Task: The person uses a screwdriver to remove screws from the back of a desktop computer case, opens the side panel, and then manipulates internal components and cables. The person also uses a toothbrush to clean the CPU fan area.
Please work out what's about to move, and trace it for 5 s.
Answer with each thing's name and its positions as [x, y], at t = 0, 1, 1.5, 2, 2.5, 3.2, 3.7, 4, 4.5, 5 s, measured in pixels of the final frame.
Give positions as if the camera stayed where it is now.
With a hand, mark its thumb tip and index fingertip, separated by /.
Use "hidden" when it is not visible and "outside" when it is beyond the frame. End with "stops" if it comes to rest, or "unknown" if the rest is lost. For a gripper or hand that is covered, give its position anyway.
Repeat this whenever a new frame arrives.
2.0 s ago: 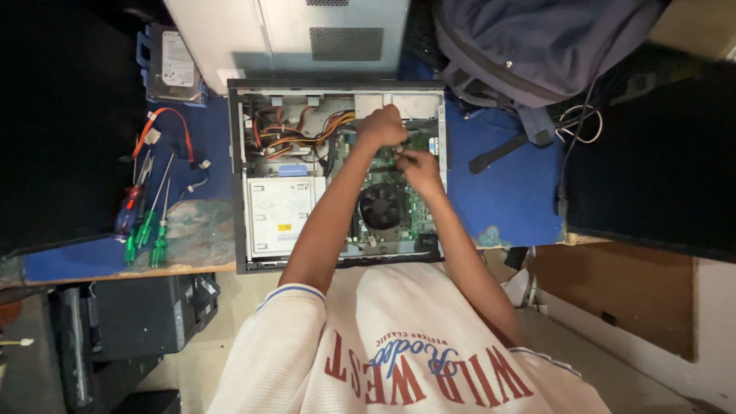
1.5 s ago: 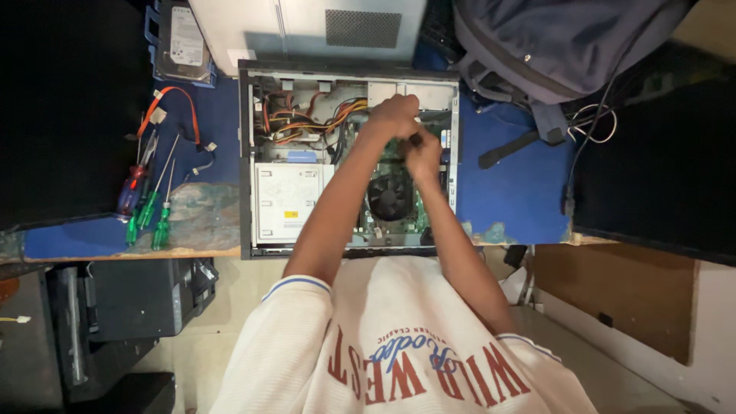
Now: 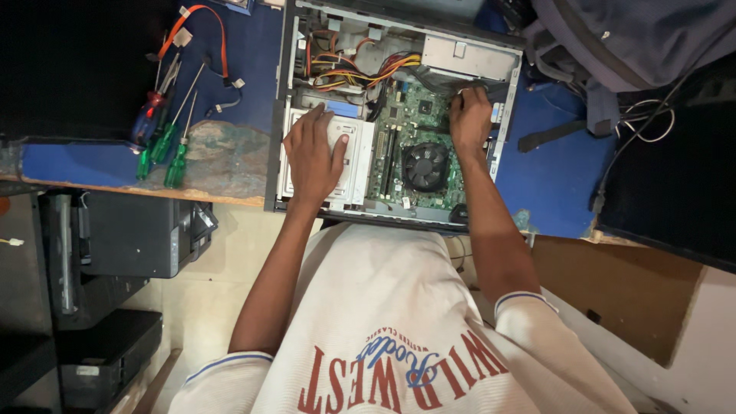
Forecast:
blue SATA cable: [235, 100] [235, 100] [235, 100] [235, 100] [235, 100] [235, 100] [235, 100] [223, 89] [113, 164] [106, 154]
left hand: [348, 133]/[331, 105] [342, 145]/[327, 117] [339, 143]/[324, 115] [333, 139]/[322, 109] [333, 135]/[322, 106] [334, 136]/[324, 111] [212, 103]/[206, 88] [217, 111]/[215, 100] [156, 161]/[132, 159] [115, 140]/[109, 149]
right hand: [457, 92]/[459, 89] [454, 106]/[450, 97] [454, 102]/[449, 88] [471, 170]/[476, 148] [472, 174]/[495, 151] [472, 175]/[497, 151] [472, 179]/[495, 153] [471, 179]/[495, 154] [472, 179]/[496, 153] [475, 180]/[501, 154]

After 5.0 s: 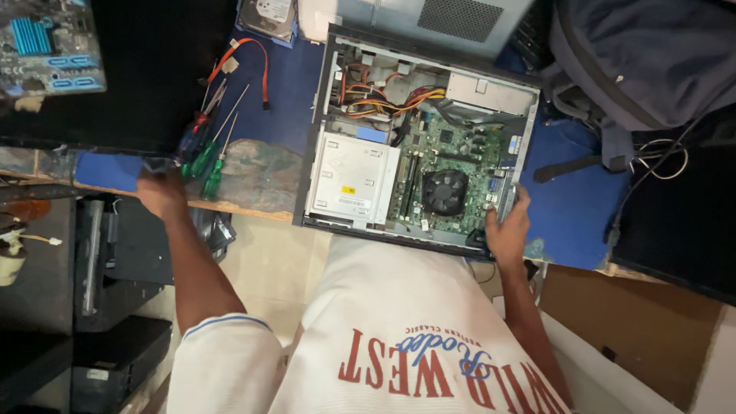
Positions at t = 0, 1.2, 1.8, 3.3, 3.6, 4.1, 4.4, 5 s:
blue SATA cable: [156, 168] [134, 233] [345, 272] [419, 197] [424, 227] [405, 251] [415, 267] [438, 226]
white and blue toothbrush: hidden [161, 183] [430, 228] [498, 273] [480, 258] [472, 261] [477, 277] [493, 261]
left hand: [162, 155]/[156, 163] [154, 219]/[141, 227] [362, 263]/[353, 252] [412, 201]/[463, 188] [457, 248]/[470, 228] [448, 228]/[450, 214] [452, 237]/[454, 225] [446, 217]/[459, 224]
right hand: [492, 208]/[518, 185] [490, 209]/[519, 184] [404, 229]/[391, 192] [473, 266]/[477, 258] [451, 250]/[458, 246] [474, 267]/[471, 254] [487, 280]/[482, 269] [497, 265]/[497, 256]

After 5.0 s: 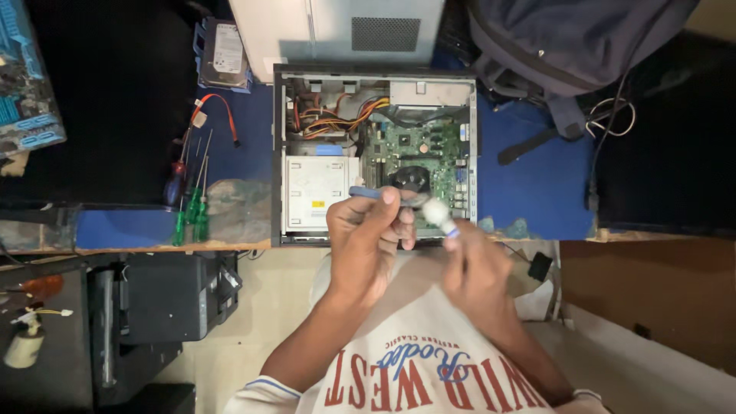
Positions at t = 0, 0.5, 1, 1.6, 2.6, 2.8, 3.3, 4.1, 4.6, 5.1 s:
blue SATA cable: [362, 192] [361, 193] [396, 234] [425, 219] [390, 234] [387, 224] [380, 198] [373, 231] [369, 249] [386, 233]
white and blue toothbrush: [451, 231] [467, 220] [435, 239] [449, 235] [465, 218] [449, 239] [459, 241] [231, 158] stops
left hand: [390, 195]/[405, 201] [397, 204]/[405, 207] [406, 263]/[413, 249] [415, 239]/[416, 211] [401, 223]/[398, 214] [398, 223]/[398, 218] [389, 225]/[391, 218] [407, 271]/[405, 263] [376, 248]/[378, 243] [368, 233]/[379, 236]
right hand: [454, 233]/[454, 226] [470, 227]/[467, 217] [414, 254]/[420, 243] [424, 244]/[435, 241] [466, 235]/[460, 228] [460, 248]/[454, 239] [461, 261]/[446, 263] [292, 164]/[291, 140] [394, 209]/[384, 205] [423, 233]/[416, 224]

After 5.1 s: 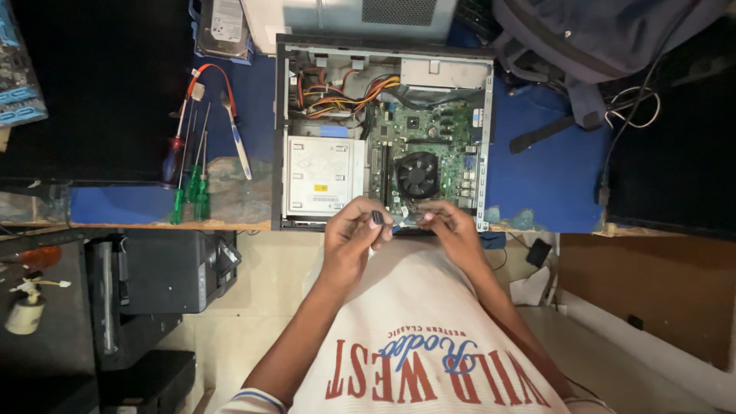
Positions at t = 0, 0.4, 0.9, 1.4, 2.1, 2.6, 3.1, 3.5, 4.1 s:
blue SATA cable: [391, 217] [394, 214] [399, 211] [388, 187] [402, 190] [406, 190] [457, 154] [422, 97] [421, 95]
left hand: [375, 218]/[385, 222] [386, 217]/[388, 216] [394, 213]/[393, 206] [391, 231]/[401, 223] [378, 214]/[380, 205] [387, 219]/[389, 210] [320, 183]/[319, 170] [317, 181]/[311, 171] [322, 185]/[316, 173]
right hand: [428, 217]/[421, 208] [413, 217]/[408, 200] [407, 218]/[407, 207] [408, 240]/[412, 226] [427, 220]/[421, 207] [436, 213]/[430, 206] [419, 169]/[422, 162] [403, 113]/[403, 109] [407, 109]/[410, 110]

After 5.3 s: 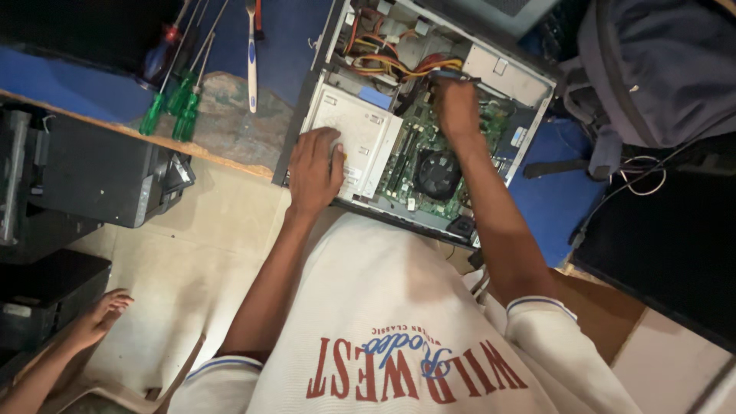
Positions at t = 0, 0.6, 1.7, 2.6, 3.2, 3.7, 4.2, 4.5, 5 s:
blue SATA cable: [451, 76] [453, 85] [447, 81] [449, 74] [447, 95] [445, 211] [466, 220] [483, 249] [519, 196]
left hand: [338, 148]/[336, 133] [339, 150]/[337, 134] [339, 149]/[337, 133] [340, 150]/[339, 135] [343, 145]/[345, 127] [453, 208]/[462, 188] [451, 221]/[454, 200] [454, 212]/[443, 195] [445, 212]/[450, 211]
right hand: [439, 88]/[437, 84] [445, 99]/[441, 92] [437, 103]/[434, 98] [433, 104]/[431, 91] [434, 112]/[435, 110] [460, 212]/[461, 202] [458, 215]/[461, 200] [453, 224]/[448, 203] [475, 222]/[457, 203]

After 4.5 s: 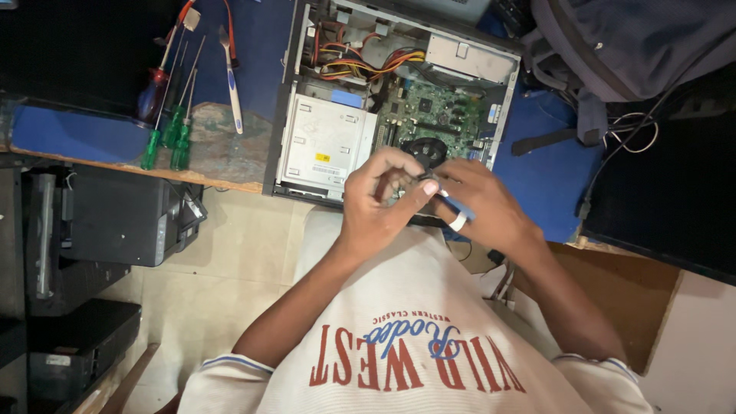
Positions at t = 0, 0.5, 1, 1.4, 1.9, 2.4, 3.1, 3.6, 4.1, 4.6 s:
blue SATA cable: [450, 208] [466, 146] [455, 90] [417, 76] [421, 71] [413, 77] [408, 73] stops
red SATA cable: [227, 7] [227, 7] [227, 7] [227, 7] [227, 7] [227, 7] [227, 7] outside outside [369, 208]
left hand: [430, 187]/[417, 173] [423, 189]/[424, 186] [331, 145]/[332, 124] [320, 154]/[317, 139] [320, 155]/[316, 143] [321, 158]/[318, 145] [306, 151]/[304, 139] [231, 59]/[223, 40] [133, 7]/[136, 10] [329, 192]/[322, 178]
right hand: [439, 205]/[431, 184] [457, 197]/[438, 182] [427, 117]/[431, 108] [417, 93]/[419, 87] [418, 95]/[419, 90] [415, 101]/[419, 94] [464, 175]/[470, 161] [461, 185]/[469, 173] [459, 182]/[464, 172] [378, 214]/[385, 214]

